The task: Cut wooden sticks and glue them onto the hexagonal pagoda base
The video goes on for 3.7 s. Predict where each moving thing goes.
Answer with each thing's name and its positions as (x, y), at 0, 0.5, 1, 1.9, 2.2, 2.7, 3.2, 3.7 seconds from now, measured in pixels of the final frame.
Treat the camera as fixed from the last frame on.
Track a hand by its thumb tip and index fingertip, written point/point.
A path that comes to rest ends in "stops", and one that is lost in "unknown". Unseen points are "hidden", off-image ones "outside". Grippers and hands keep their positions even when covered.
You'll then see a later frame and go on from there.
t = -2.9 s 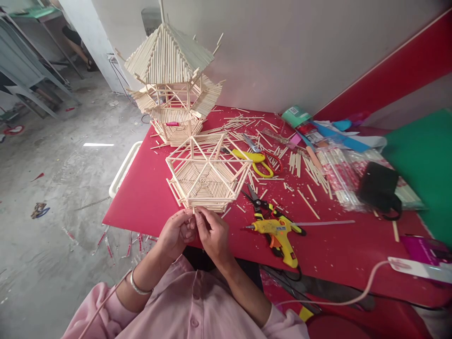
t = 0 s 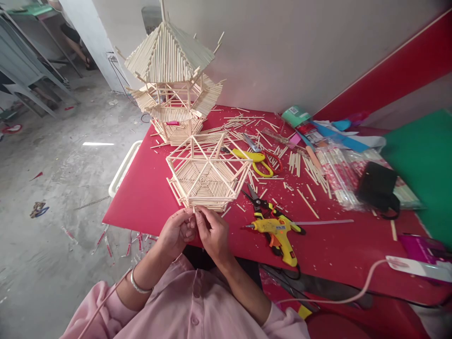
left hand: (194, 209)/(191, 221) (194, 209)/(191, 221) (194, 212)/(192, 219) (194, 214)/(191, 221) (193, 213)/(191, 220) (195, 214)/(194, 218) (196, 218)/(196, 219) (200, 220)/(198, 220)
right hand: (199, 214)/(194, 206) (199, 213)/(195, 206) (200, 215)/(198, 208) (201, 215)/(201, 208) (200, 215)/(200, 208) (204, 216)/(200, 207) (213, 228)/(206, 216) (212, 229)/(209, 213)

